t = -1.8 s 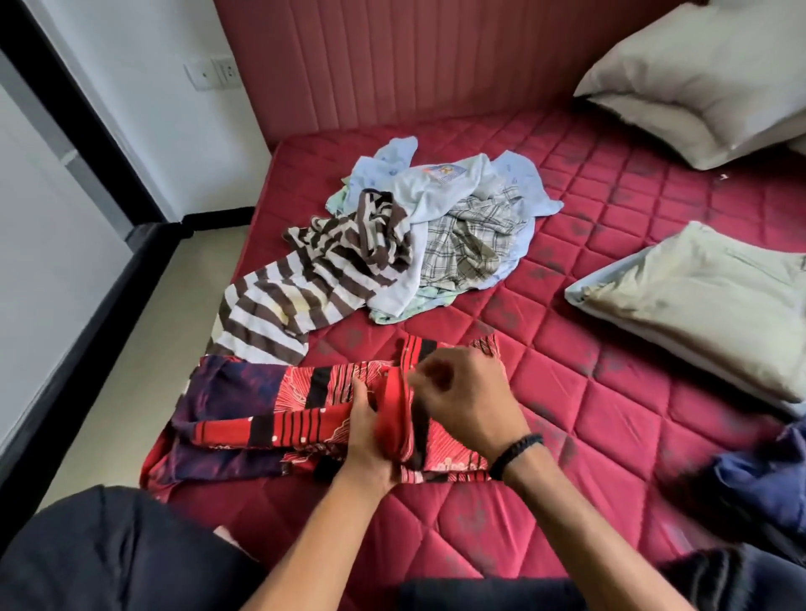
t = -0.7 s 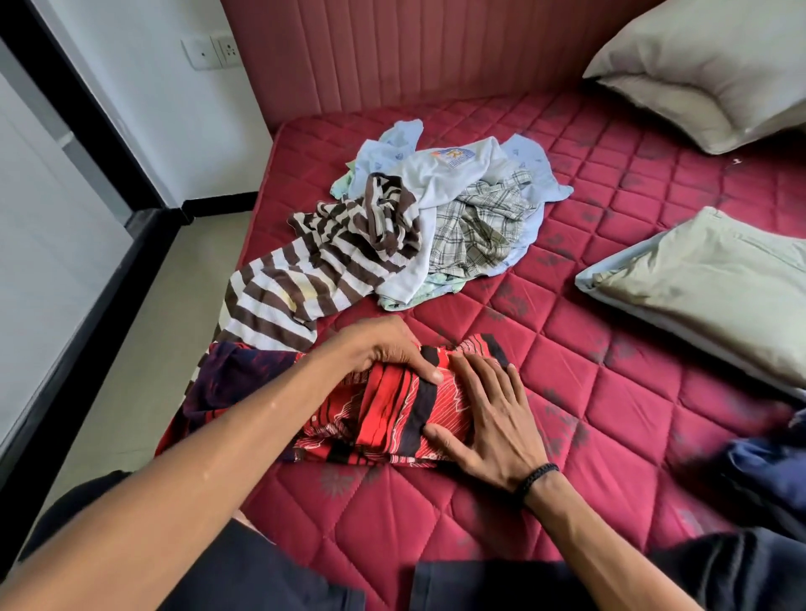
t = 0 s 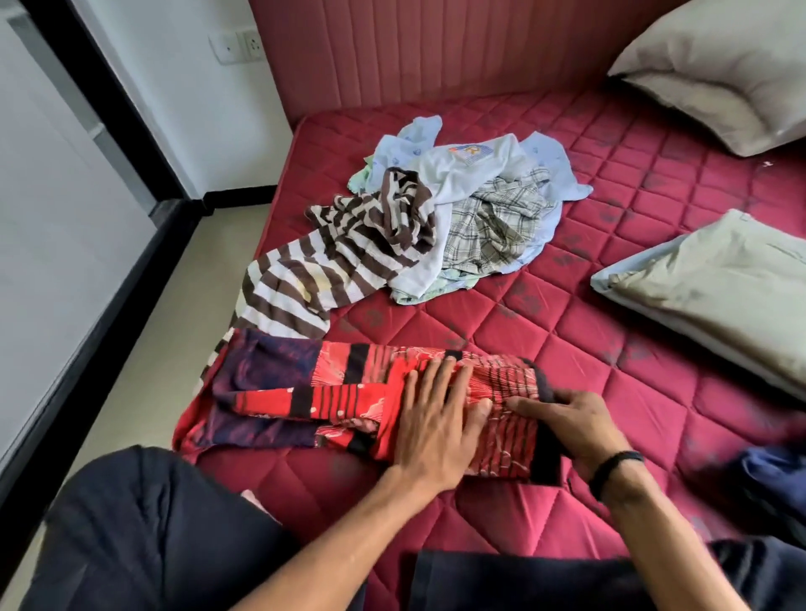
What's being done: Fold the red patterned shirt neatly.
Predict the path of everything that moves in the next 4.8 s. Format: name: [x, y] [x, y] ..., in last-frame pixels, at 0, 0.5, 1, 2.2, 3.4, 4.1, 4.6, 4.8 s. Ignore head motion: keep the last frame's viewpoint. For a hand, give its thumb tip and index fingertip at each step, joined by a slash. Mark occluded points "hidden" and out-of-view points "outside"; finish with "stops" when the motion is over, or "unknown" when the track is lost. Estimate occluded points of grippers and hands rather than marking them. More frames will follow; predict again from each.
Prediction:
red patterned collared shirt: [371, 406] [447, 388] [406, 387] [443, 387] [449, 448] outside outside outside
left hand: [483, 399]/[466, 365] [532, 432]/[504, 411] [332, 309]/[388, 328] [431, 383]/[423, 355] [442, 421]/[432, 408] outside outside outside
right hand: [510, 415]/[517, 407] [472, 364]/[476, 348] [420, 411]/[438, 367] [444, 444]/[449, 435] [480, 430]/[516, 436] outside outside outside

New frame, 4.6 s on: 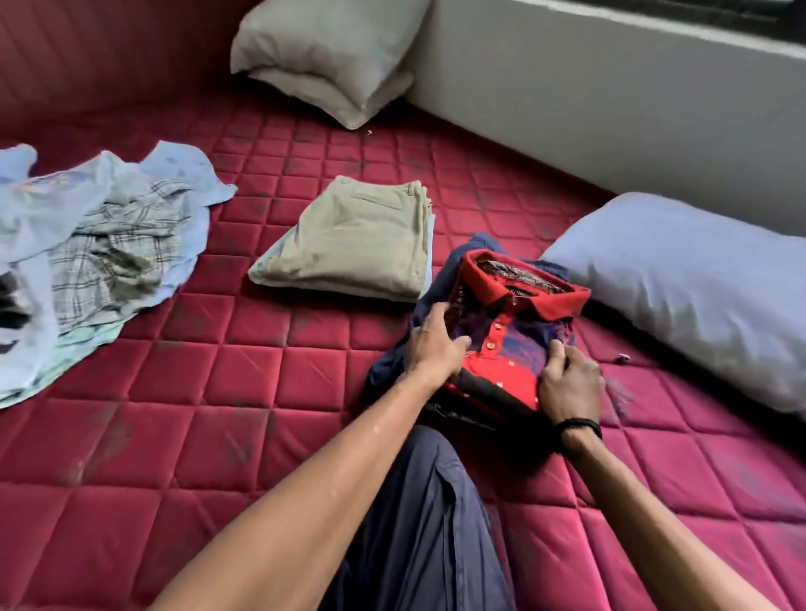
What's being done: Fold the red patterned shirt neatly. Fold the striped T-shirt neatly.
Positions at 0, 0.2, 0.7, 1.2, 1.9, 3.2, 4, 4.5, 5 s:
red patterned collared shirt: [506, 338] [503, 333] [482, 338] hidden hidden [444, 333] stops
brown and white striped T-shirt: [13, 309] [13, 309] [13, 309] [13, 309] [13, 309] [234, 469] outside hidden hidden
left hand: [466, 337]/[446, 306] [458, 329]/[446, 299] [398, 353]/[401, 339] [45, 434]/[22, 424] outside [99, 372]/[111, 367] unknown
right hand: [558, 345]/[547, 362] [553, 329]/[560, 333] [450, 317]/[489, 290] [158, 424]/[187, 392] outside [263, 361]/[277, 364] outside unknown

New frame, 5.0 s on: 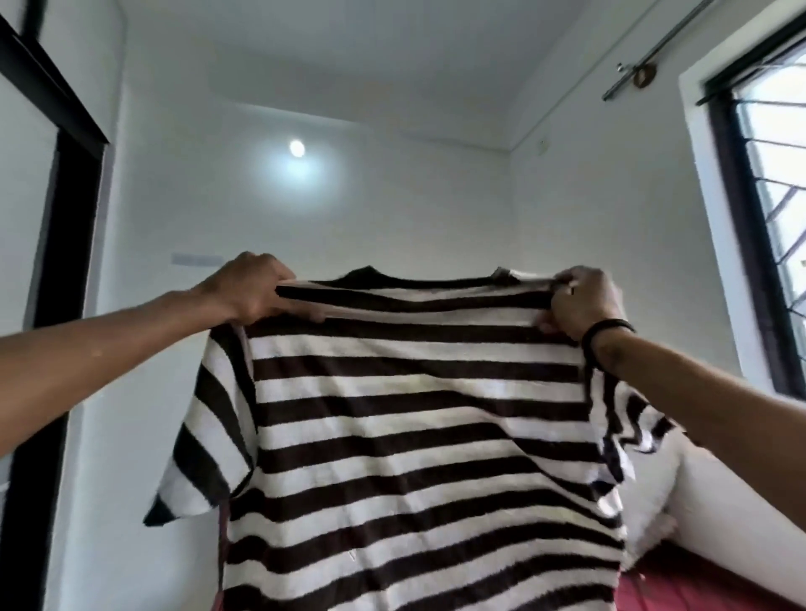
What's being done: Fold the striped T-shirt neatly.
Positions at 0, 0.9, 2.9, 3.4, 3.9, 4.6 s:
brown and white striped T-shirt: [416, 441] outside outside outside outside outside
left hand: [330, 311]/[274, 307] [178, 371]/[190, 375] unknown
right hand: [562, 294]/[547, 291] [290, 603]/[322, 505] [409, 555]/[448, 598] outside outside outside

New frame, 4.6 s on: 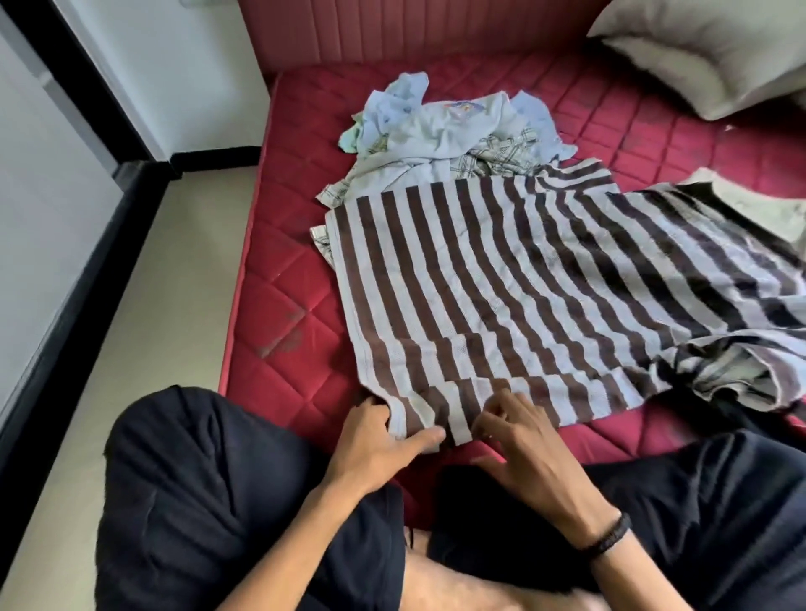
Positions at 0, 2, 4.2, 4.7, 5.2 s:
brown and white striped T-shirt: [529, 302] [441, 307] [465, 281] [446, 263] [448, 267]
left hand: [444, 436]/[423, 421] [361, 229]/[348, 209] [255, 328]/[259, 324] [311, 319]/[304, 299] [225, 357]/[249, 351]
right hand: [472, 463]/[476, 439] [360, 355]/[362, 343] [691, 260]/[697, 271] [619, 249]/[645, 244] [642, 342]/[652, 354]

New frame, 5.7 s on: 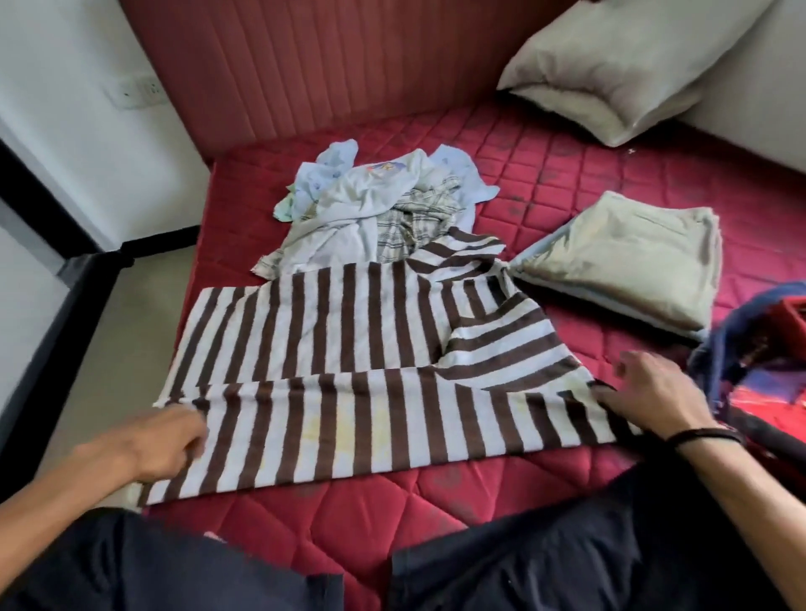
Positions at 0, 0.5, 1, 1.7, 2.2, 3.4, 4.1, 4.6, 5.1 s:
brown and white striped T-shirt: [378, 372] [374, 364] [389, 366] [372, 362] [358, 363] [377, 359] [361, 373] [382, 395] [374, 406]
left hand: [176, 451]/[194, 457] [484, 334]/[471, 327] [480, 316]/[472, 303] [453, 378]/[449, 358] [511, 411]/[509, 379] [294, 374]/[272, 349] [222, 301]/[223, 295] [154, 453]/[148, 442] [106, 477]/[131, 474]
right hand: [590, 394]/[620, 389] [513, 319]/[533, 298] [535, 297]/[541, 299] [540, 379]/[533, 370] [533, 344]/[535, 333] [476, 361]/[470, 334] [481, 243]/[487, 247] unknown

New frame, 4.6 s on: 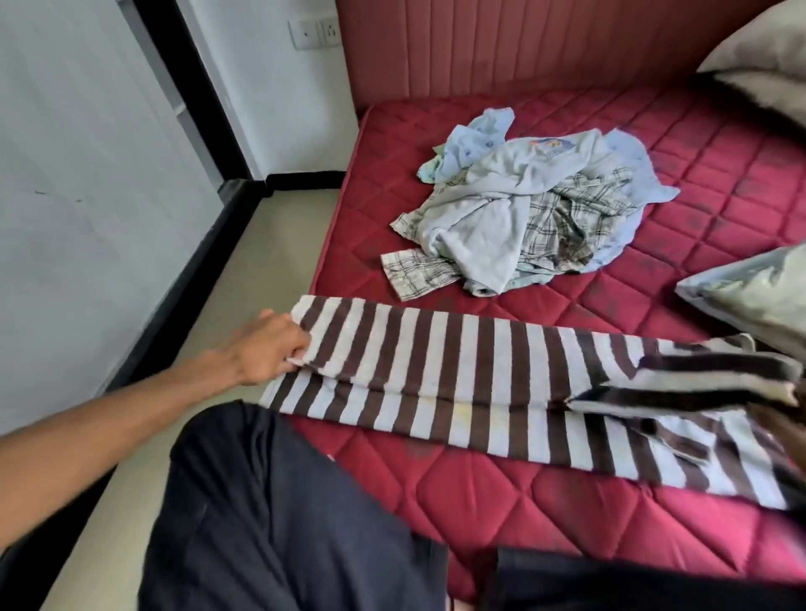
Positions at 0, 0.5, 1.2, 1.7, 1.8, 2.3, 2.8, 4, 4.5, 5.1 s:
brown and white striped T-shirt: [504, 384] [511, 395] [484, 391] [497, 391] [507, 391] [520, 389] [547, 398] [555, 401] [526, 388] [456, 384]
left hand: [290, 369]/[291, 359] [254, 376]/[272, 380] [640, 412]/[631, 375] [548, 416]/[529, 371] [481, 388]/[462, 344] [326, 345]/[285, 353] [365, 300]/[392, 320] [533, 383]/[516, 341] [429, 334]/[452, 344] [383, 324]/[432, 346]

